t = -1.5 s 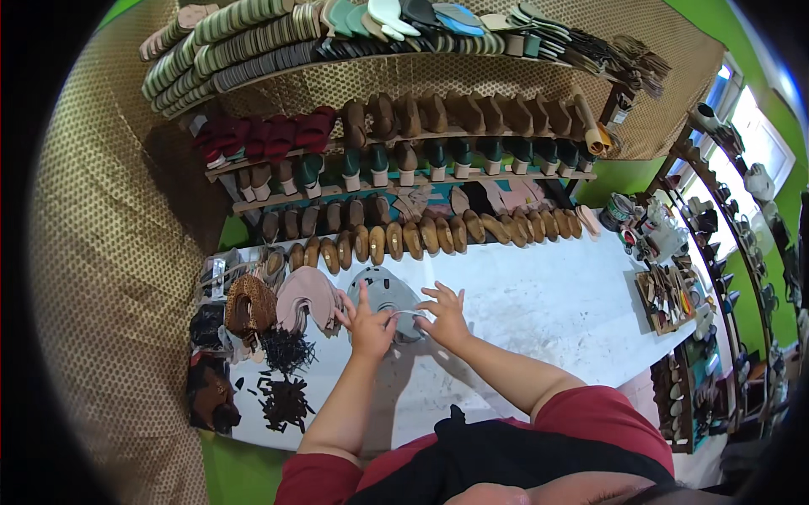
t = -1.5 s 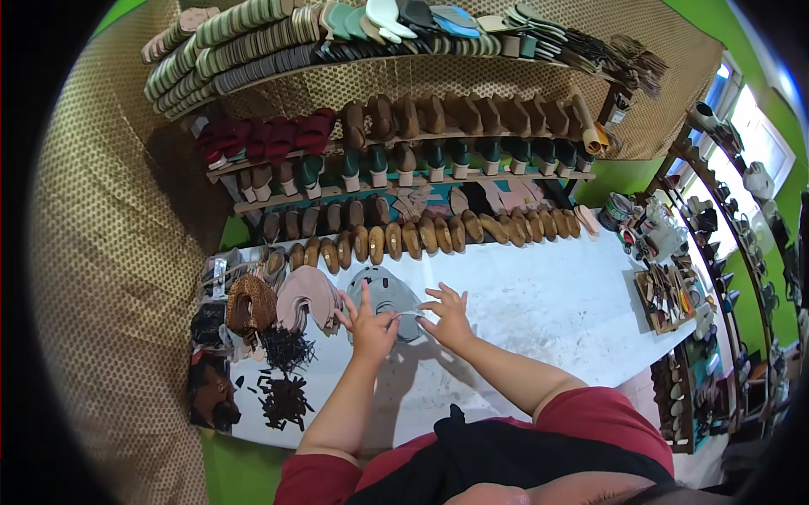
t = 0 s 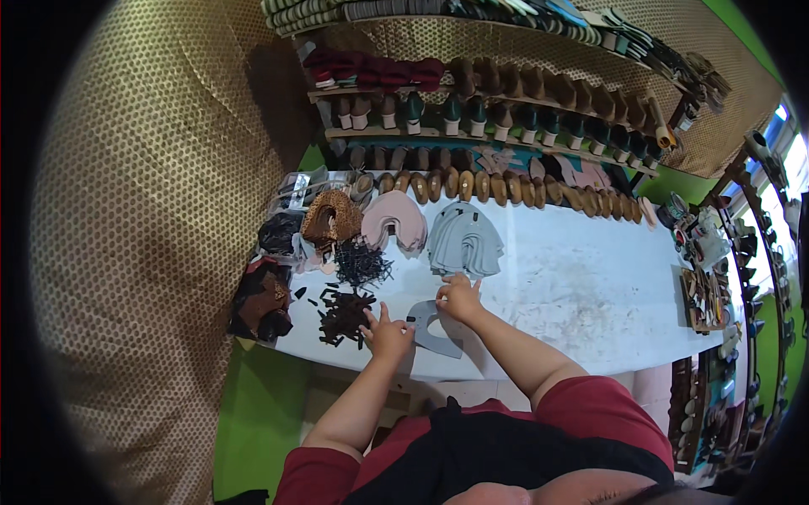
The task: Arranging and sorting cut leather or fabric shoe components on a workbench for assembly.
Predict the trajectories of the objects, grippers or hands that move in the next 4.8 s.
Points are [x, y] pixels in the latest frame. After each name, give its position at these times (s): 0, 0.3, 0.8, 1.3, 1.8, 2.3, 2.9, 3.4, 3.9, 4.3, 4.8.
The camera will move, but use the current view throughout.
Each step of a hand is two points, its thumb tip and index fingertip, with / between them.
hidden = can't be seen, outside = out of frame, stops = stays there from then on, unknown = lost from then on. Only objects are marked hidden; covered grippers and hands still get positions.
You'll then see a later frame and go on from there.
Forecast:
left hand: [414, 332]/[407, 332] [421, 339]/[411, 311] [435, 351]/[415, 317] [412, 351]/[393, 316] [317, 327]/[296, 311] [321, 325]/[304, 314] stops
right hand: [439, 306]/[440, 301] [422, 318]/[425, 292] [424, 333]/[426, 302] [422, 332]/[425, 301] [425, 332]/[428, 301] [378, 336]/[383, 325] [380, 330]/[382, 327] [378, 328]/[380, 326] [378, 335]/[376, 324] [383, 341]/[379, 326] [377, 329]/[381, 327]

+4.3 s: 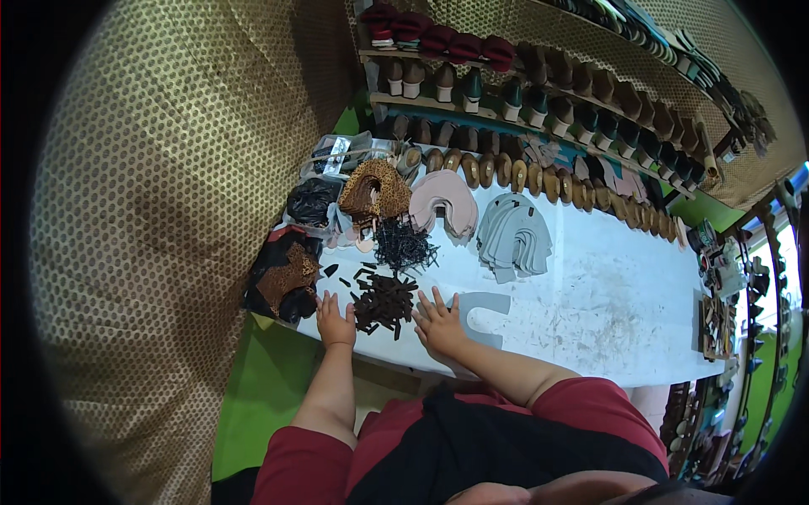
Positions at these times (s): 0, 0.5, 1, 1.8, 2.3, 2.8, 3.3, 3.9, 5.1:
small dark brown strip: hidden [414, 308] [455, 299] [460, 303] [463, 302] [466, 301] [469, 301] [469, 301] hidden
right hand: [418, 330]/[415, 313] [412, 316]/[417, 314] [457, 300]/[456, 297] [466, 307]/[463, 300] [463, 305]/[460, 297] [465, 312]/[462, 304] [471, 324]/[464, 308] [470, 325]/[464, 308] [473, 322]/[470, 307]

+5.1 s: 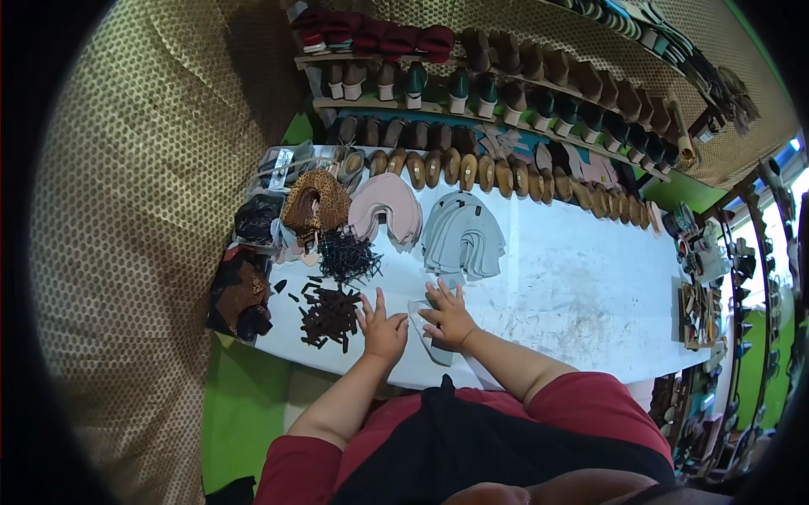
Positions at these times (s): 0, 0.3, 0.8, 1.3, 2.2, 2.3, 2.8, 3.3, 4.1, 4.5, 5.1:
right hand: [424, 330]/[422, 314] [425, 328]/[421, 315] [429, 320]/[428, 305] [426, 326]/[416, 311] [417, 319]/[411, 306] [414, 316]/[411, 306] [420, 314]/[418, 310] [417, 314]/[417, 308] [426, 332]/[415, 316] [432, 335]/[419, 315] [424, 328]/[420, 315]

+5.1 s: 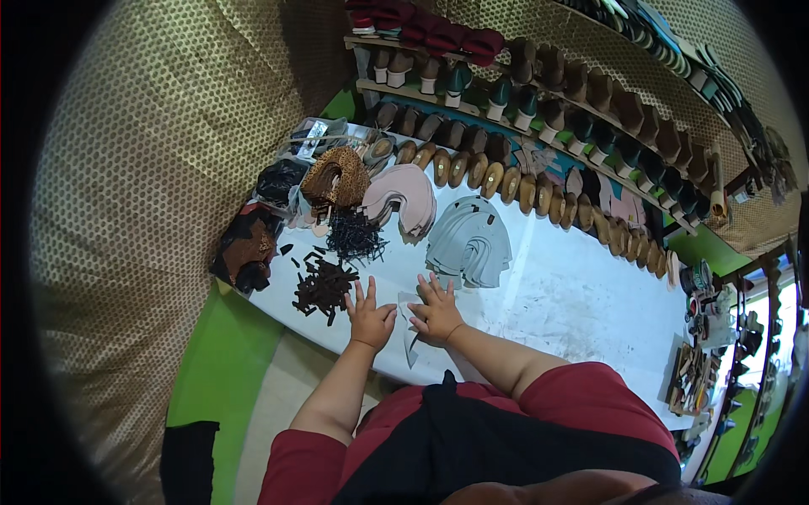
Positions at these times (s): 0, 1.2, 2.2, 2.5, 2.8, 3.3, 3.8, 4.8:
grey U-shaped shoe upper piece: [407, 313] [408, 312] [409, 311] [407, 312] [408, 311] [398, 314] [397, 311] [392, 303]
left hand: [393, 315]/[394, 307] [395, 304]/[394, 305] [395, 304]/[394, 304] [390, 304]/[389, 305] [389, 306]/[388, 304] [387, 309]/[386, 309] [380, 309]/[380, 309] [398, 308]/[390, 283]

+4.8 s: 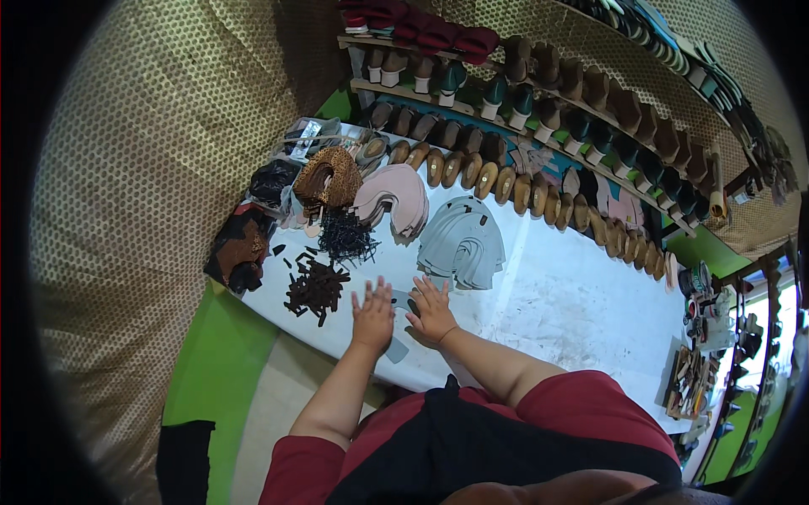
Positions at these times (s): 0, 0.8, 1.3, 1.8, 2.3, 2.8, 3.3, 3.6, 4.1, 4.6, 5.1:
small thin black strip: hidden hidden hidden hidden hidden hidden [335, 249] [399, 298] [391, 318] stops
left hand: [391, 310]/[383, 284] [385, 326]/[371, 293] [384, 325]/[372, 293] [322, 300]/[302, 267] [302, 293]/[285, 261] unknown

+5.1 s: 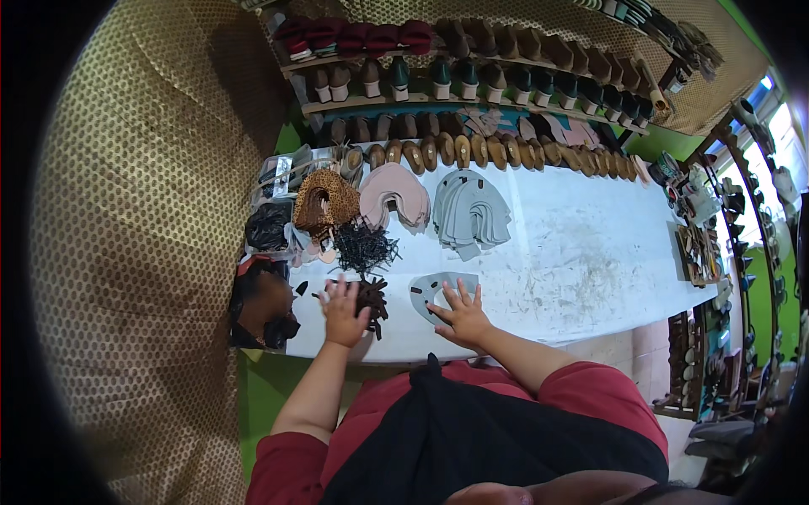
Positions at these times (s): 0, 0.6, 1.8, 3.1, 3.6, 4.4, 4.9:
grey U-shaped shoe upper piece: [425, 293] [433, 290] [442, 290] [446, 283] [442, 281] [448, 285] [448, 285]
left hand: [367, 311]/[356, 285] [422, 304]/[414, 297] [424, 306]/[424, 301] [431, 300]/[434, 292] [416, 284]/[416, 262] [428, 291]/[428, 269] [447, 310]/[437, 274]
right hand: [437, 330]/[430, 306] [435, 328]/[428, 305] [439, 329]/[438, 306] [450, 314]/[448, 299] [453, 311]/[457, 287] [474, 279]/[486, 265] [472, 288]/[486, 264]

